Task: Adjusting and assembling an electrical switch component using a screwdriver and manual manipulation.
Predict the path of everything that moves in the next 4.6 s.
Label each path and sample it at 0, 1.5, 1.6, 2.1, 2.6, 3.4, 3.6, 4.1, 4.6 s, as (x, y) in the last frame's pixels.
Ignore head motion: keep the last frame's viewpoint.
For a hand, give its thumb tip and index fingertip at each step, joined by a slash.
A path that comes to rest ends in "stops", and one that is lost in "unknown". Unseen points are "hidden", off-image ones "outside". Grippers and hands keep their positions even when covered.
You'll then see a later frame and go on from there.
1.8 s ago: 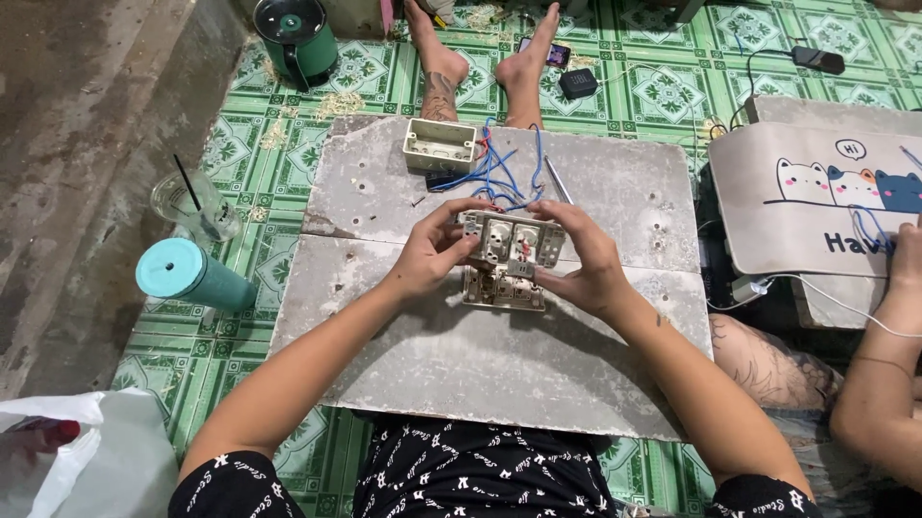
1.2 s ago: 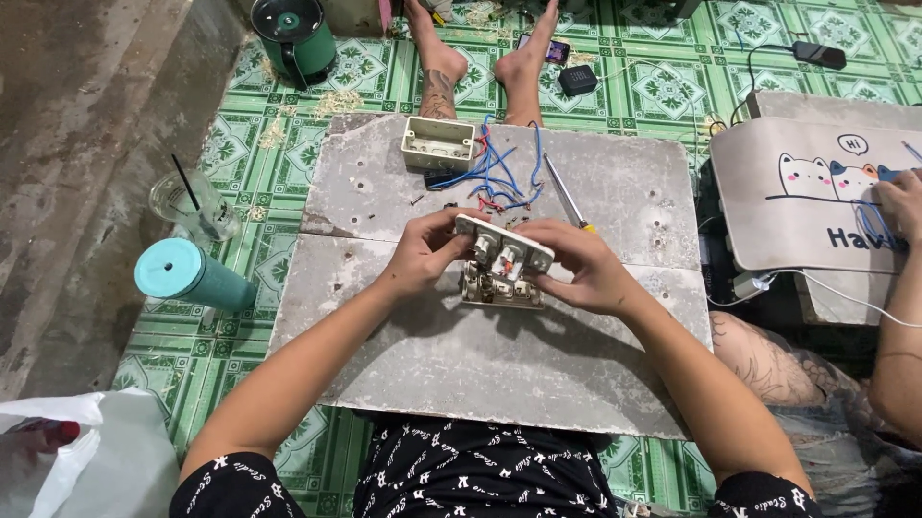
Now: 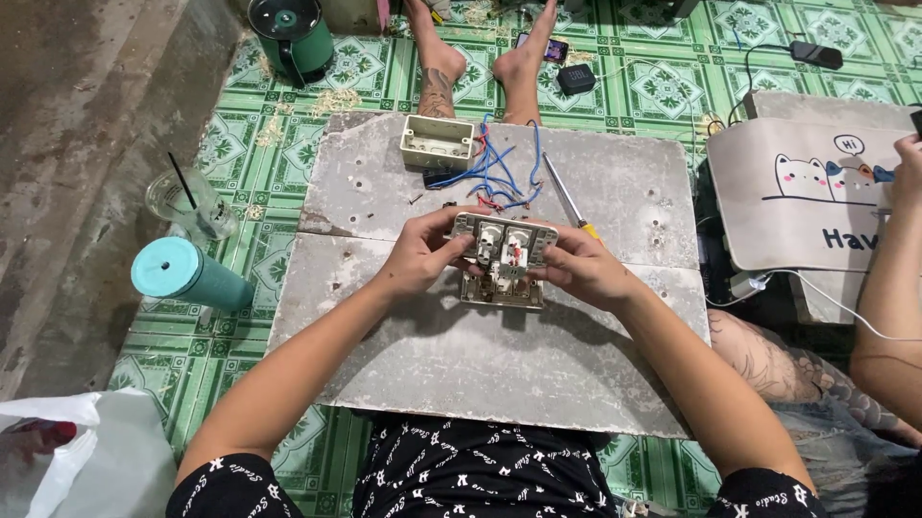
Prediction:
white switch plate with red part: (504, 245) (503, 245) (502, 243) (498, 265) (506, 274) (512, 272) (513, 275) (514, 271) (514, 266)
left hand: (469, 231)/(487, 207) (471, 235)/(486, 208) (471, 232)/(484, 208) (473, 243)/(487, 249) (478, 249)/(492, 262) (480, 249)/(495, 257) (482, 252)/(498, 260) (482, 249)/(498, 254) (484, 250)/(500, 250)
right hand: (546, 248)/(519, 226) (537, 265)/(517, 243) (537, 266)/(520, 241) (538, 311)/(519, 244) (527, 271)/(529, 254) (536, 263)/(535, 248) (527, 269)/(527, 235) (530, 258)/(530, 243) (528, 250)/(524, 237)

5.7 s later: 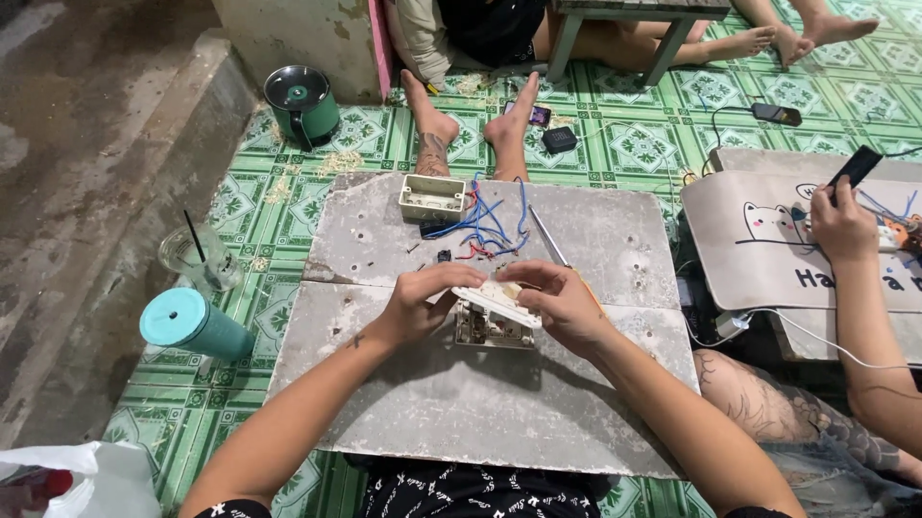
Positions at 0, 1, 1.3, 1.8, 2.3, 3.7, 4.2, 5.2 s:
white switch plate with red part: (497, 302) (353, 197) (358, 203) (368, 211) (374, 209) (365, 217) stops
small black plastic module: hidden (477, 298) (477, 298) (469, 295) (459, 279) (455, 282) (456, 269) (456, 267)
left hand: (467, 282)/(482, 281) (328, 199)/(326, 192) (338, 205)/(322, 190) (353, 213)/(345, 197) (372, 218)/(359, 201) (452, 286)/(458, 272) (456, 270)/(456, 263) (452, 270)/(454, 263)
right hand: (511, 300)/(508, 268) (500, 316)/(486, 301) (499, 324)/(487, 305) (492, 341)/(480, 304) (494, 338)/(485, 312) (495, 340)/(485, 310) (485, 338)/(478, 309) (479, 347)/(478, 340)

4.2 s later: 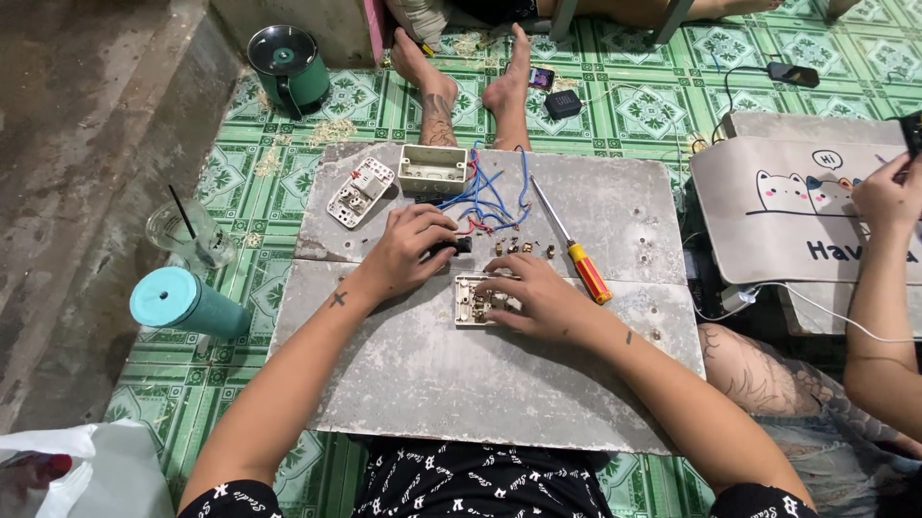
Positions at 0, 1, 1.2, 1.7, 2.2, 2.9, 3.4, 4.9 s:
small black plastic module: (455, 246) (455, 244) (455, 245) (457, 246) (456, 248) (459, 244) (460, 245) (474, 254)
left hand: (455, 248)/(456, 240) (452, 247)/(454, 240) (452, 249)/(454, 240) (452, 250)/(456, 242) (452, 252)/(456, 243) (454, 246)/(459, 239) (455, 246)/(459, 237) (468, 268)/(458, 257)
right hand: (487, 317)/(479, 288) (480, 327)/(479, 320) (481, 333)/(481, 325) (480, 333)/(482, 329) (483, 333)/(483, 327) (491, 343)/(492, 334) (497, 334)/(487, 329) (515, 267)/(512, 266)

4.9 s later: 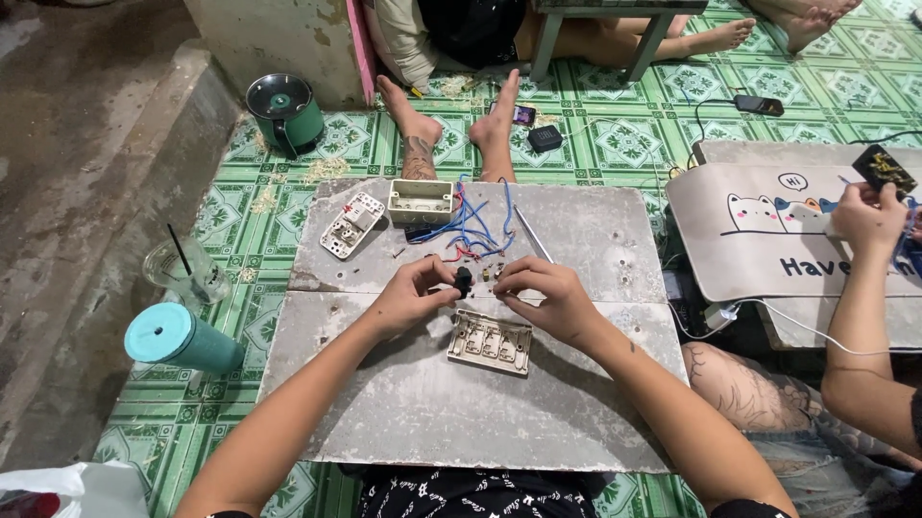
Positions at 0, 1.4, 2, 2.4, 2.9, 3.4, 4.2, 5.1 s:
small black plastic module: (462, 281) (464, 292) stops
left hand: (457, 294)/(447, 284) (469, 309)/(464, 277) (469, 313)/(468, 281) (468, 315)/(470, 282) (468, 313)/(470, 279) (467, 302)/(471, 277) stops
right hand: (501, 292)/(498, 291) (500, 298)/(502, 281) (500, 300)/(503, 288) (499, 298)/(500, 295) (500, 299)/(501, 289) (493, 305)/(486, 292) (489, 304)/(485, 294) (488, 303)/(482, 305)

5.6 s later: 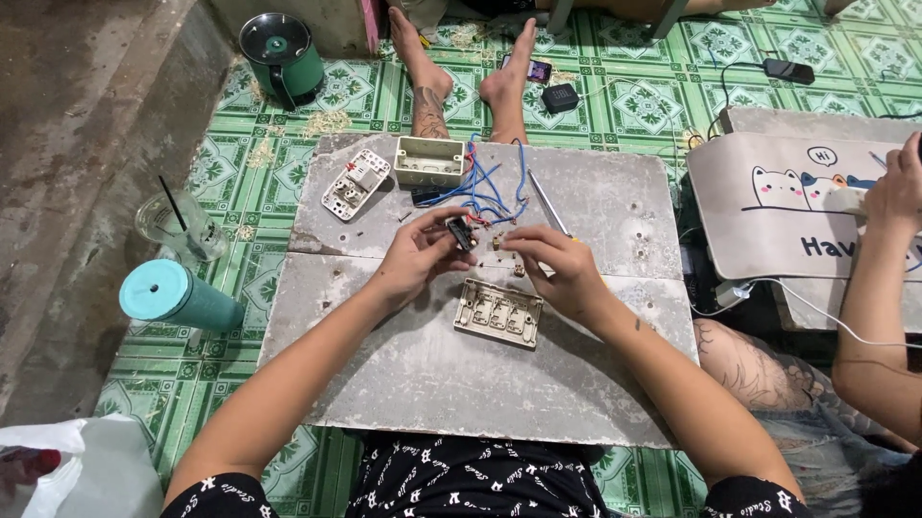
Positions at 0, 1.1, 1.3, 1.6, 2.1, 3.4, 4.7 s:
small black plastic module: (461, 233) (460, 243) (462, 249) (467, 251) (476, 254) (482, 265) (472, 262)
left hand: (458, 234)/(465, 207) (464, 258)/(480, 225) (467, 264)/(481, 231) (469, 267)/(486, 236) (478, 279)/(493, 237) (479, 284)/(497, 244) (463, 257)/(485, 247)
right hand: (522, 248)/(503, 246) (501, 251)/(498, 236) (497, 253)/(497, 240) (505, 251)/(500, 236) (514, 254)/(512, 242) (522, 260)/(529, 246) (526, 261)/(517, 252)

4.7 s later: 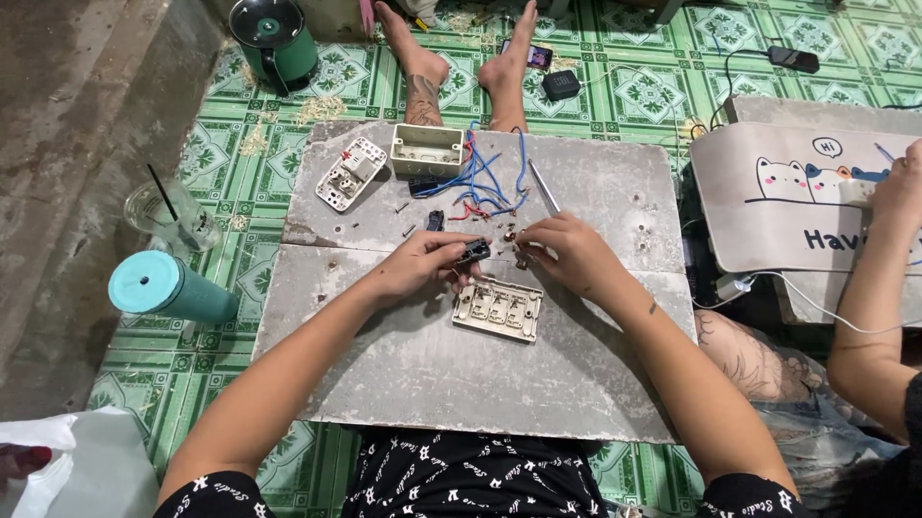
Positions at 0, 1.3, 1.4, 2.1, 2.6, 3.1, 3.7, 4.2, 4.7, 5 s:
small black plastic module: (473, 252) (484, 264) (483, 266) (484, 269) (484, 265) (484, 265) (484, 256) (481, 258) (482, 260) (490, 255)
left hand: (463, 246)/(485, 236) (475, 269)/(495, 256) (474, 269)/(493, 257) (475, 275)/(494, 260) (476, 273)/(492, 255) (480, 279)/(490, 240) (477, 276)/(490, 242) (491, 284)/(485, 232) stops
right hand: (528, 251)/(519, 241) (504, 269)/(499, 270) (502, 270)/(495, 269) (501, 273)/(494, 274) (507, 270)/(494, 272) (502, 271)/(494, 257) (507, 264)/(501, 243) (490, 291)/(490, 238) (492, 286)/(486, 238) (504, 271)/(492, 232)

